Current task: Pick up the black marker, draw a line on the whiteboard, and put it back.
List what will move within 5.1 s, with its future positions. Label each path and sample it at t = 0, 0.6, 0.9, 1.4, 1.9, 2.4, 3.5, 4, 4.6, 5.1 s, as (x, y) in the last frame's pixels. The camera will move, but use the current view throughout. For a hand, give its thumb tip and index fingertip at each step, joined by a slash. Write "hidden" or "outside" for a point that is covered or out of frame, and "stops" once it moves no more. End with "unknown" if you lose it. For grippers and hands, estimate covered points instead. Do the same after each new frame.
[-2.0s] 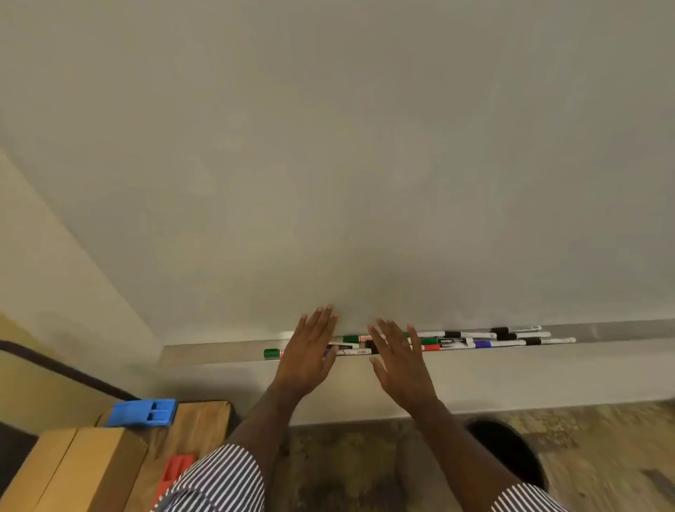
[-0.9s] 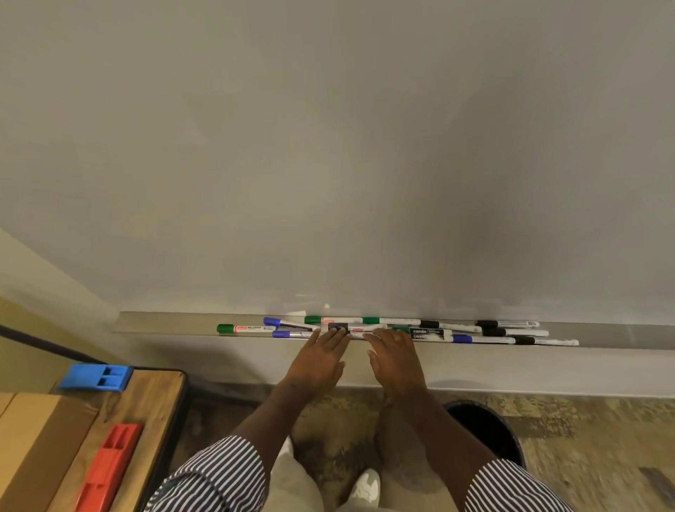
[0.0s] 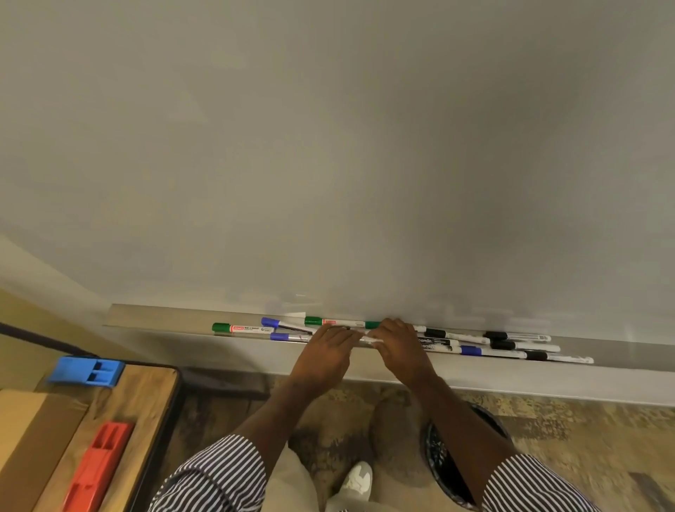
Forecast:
black whiteboard marker: (366, 340) (369, 299) (386, 254) (438, 124) (463, 52) (540, 53) hidden hidden hidden hidden
black marker cap: hidden (343, 297) (341, 254) (358, 122) (367, 42) (361, 21) hidden hidden hidden hidden
left hand: (347, 357)/(360, 336) (350, 300)/(353, 290) (354, 259)/(351, 247) (353, 100)/(374, 101) (365, 6)/outside outside unknown
right hand: (374, 338)/(369, 332) (383, 297)/(378, 293) (415, 252)/(412, 243) (451, 96)/(418, 102) (469, 7)/(442, 34) outside/(524, 18) unknown

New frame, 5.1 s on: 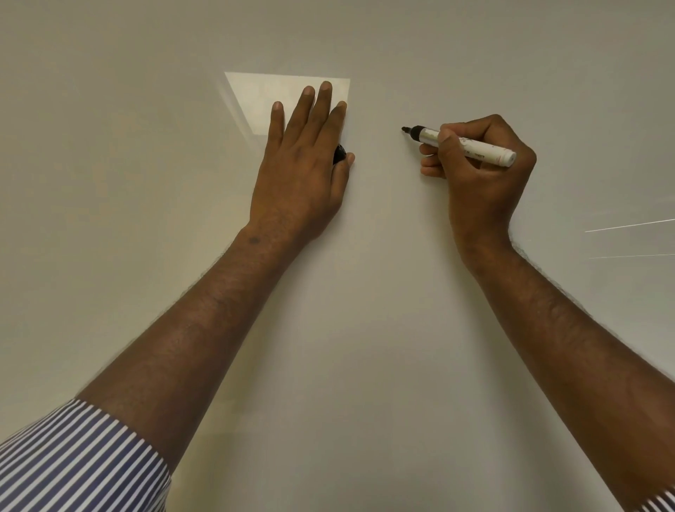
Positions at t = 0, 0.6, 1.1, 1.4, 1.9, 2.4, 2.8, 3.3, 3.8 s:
black whiteboard marker: (460, 145) (448, 207) (418, 314) (439, 241) (496, 118) (475, 137) (482, 191) (437, 292) (453, 284)
black marker cap: (339, 154) (338, 156) (338, 157) (337, 156) (337, 157) (337, 158) (337, 160) (336, 162) (293, 206)
left hand: (343, 149)/(334, 98) (342, 151)/(333, 100) (341, 150)/(333, 101) (340, 151)/(333, 103) (339, 151)/(334, 103) (340, 152)/(334, 105) (341, 153)/(334, 105) (343, 156)/(336, 110) (318, 199)/(327, 192)
right hand: (447, 132)/(447, 140) (431, 191)/(433, 195) (400, 303)/(397, 315) (416, 233)/(409, 234) (487, 112)/(490, 111) (468, 128)/(467, 132) (474, 183)/(473, 185) (424, 284)/(422, 285) (440, 280)/(440, 278)

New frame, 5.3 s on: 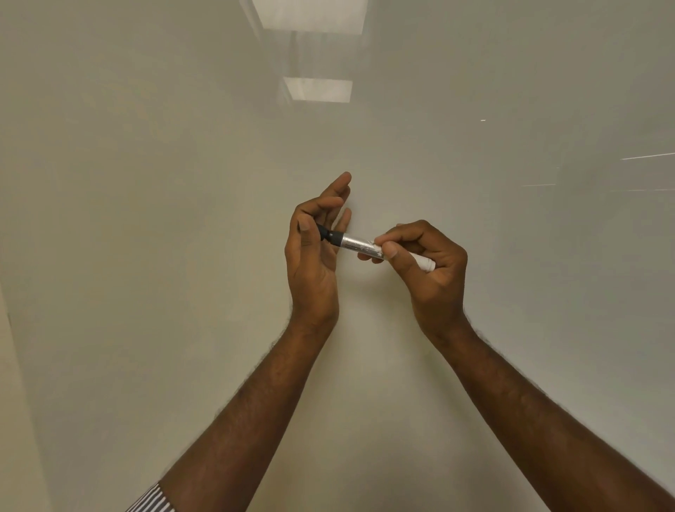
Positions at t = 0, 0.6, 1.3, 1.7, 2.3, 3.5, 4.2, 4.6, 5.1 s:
black whiteboard marker: (374, 250) (377, 237) (376, 239) (367, 252) (362, 284) (514, 427) outside outside outside
black marker cap: (311, 229) (324, 224) (328, 229) (320, 242) (323, 277) (473, 416) outside outside outside
left hand: (311, 218)/(342, 205) (323, 209)/(363, 213) (314, 211)/(363, 200) (304, 221)/(371, 219) (325, 252)/(346, 259) (495, 426)/(495, 398) outside outside outside
right hand: (388, 238)/(379, 238) (379, 228)/(380, 219) (376, 236)/(376, 219) (365, 244)/(364, 229) (366, 275)/(361, 265) (511, 425)/(505, 402) outside outside outside

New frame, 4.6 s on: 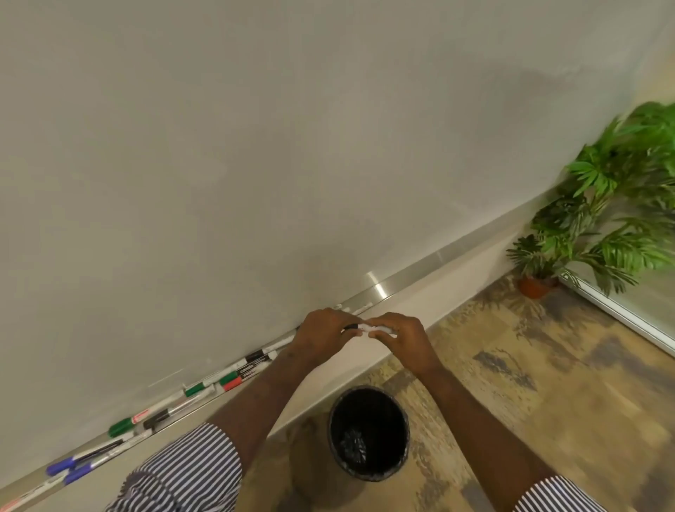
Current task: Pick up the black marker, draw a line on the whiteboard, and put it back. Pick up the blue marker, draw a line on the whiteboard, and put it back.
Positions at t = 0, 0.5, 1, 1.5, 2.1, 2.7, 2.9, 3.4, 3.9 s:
black whiteboard marker: (369, 328) (383, 378) hidden hidden hidden hidden hidden hidden hidden
black marker cap: (350, 327) (366, 382) hidden hidden hidden hidden hidden hidden hidden
blue whiteboard marker: (94, 463) (94, 463) (94, 463) (94, 463) (94, 463) (94, 463) (94, 463) (100, 456) (67, 441)
blue marker cap: (77, 474) (77, 474) (77, 474) (77, 474) (77, 474) (82, 470) (83, 469) (87, 466) (48, 459)
left hand: (361, 327)/(364, 319) (381, 336)/(377, 313) (323, 329)/(316, 303) (237, 375)/(227, 345) (135, 457)/(126, 423) (84, 500)/(83, 474) (81, 503)/(84, 474) (74, 476)/(85, 459) (60, 454)/(60, 447)
right hand: (369, 334)/(367, 321) (383, 339)/(382, 320) (336, 327)/(339, 306) (248, 360)/(251, 331) (148, 444)/(150, 402) (126, 462)/(124, 438) (136, 456)/(128, 438) (130, 442)/(123, 436) (100, 424)/(88, 424)

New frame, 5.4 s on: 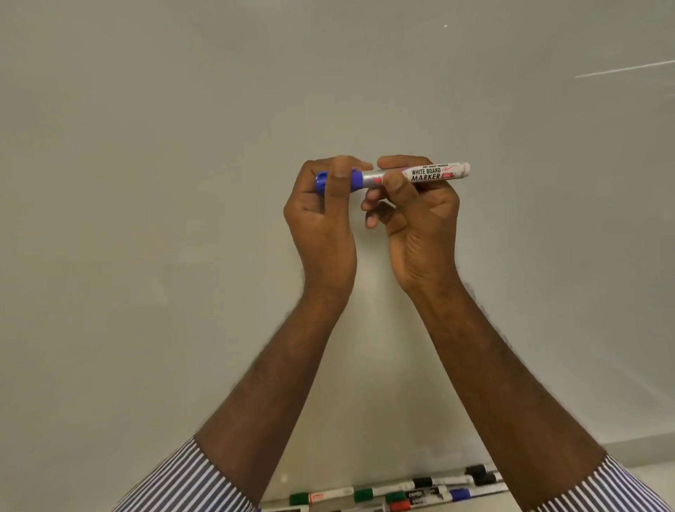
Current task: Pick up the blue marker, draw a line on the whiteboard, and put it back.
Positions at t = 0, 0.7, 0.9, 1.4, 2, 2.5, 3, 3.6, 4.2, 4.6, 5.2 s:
blue whiteboard marker: (392, 176) (407, 148) (431, 154) (519, 21) outside outside outside outside outside outside outside
blue marker cap: (336, 182) (348, 147) (328, 150) (350, 35) outside outside outside outside outside outside outside
left hand: (338, 162)/(354, 170) (338, 141)/(355, 136) (316, 139)/(345, 137) outside/(378, 22) outside outside outside outside outside outside outside
right hand: (386, 170)/(382, 162) (405, 130)/(396, 148) (420, 139)/(410, 153) (512, 3)/(491, 7) outside outside outside outside outside outside outside

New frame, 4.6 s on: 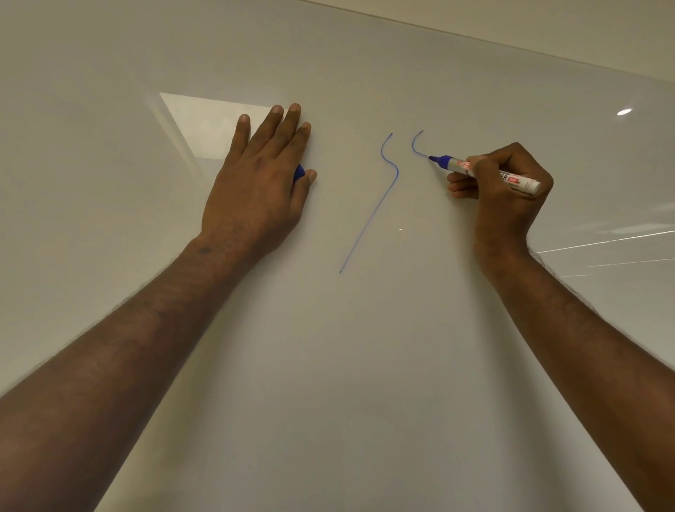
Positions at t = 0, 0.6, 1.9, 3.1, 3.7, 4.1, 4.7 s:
blue whiteboard marker: (485, 173) (457, 250) (293, 386) (242, 399) (212, 473) outside outside
blue marker cap: (298, 172) (297, 181) (185, 347) (181, 391) (150, 469) outside outside
left hand: (307, 164)/(299, 117) (304, 173)/(299, 130) (155, 330)/(224, 316) (165, 363)/(224, 383) (167, 449)/(203, 440) outside outside
right hand: (475, 163)/(468, 170) (440, 237)/(442, 251) (289, 377)/(287, 364) (246, 397)/(241, 374) (222, 464)/(218, 466) outside outside

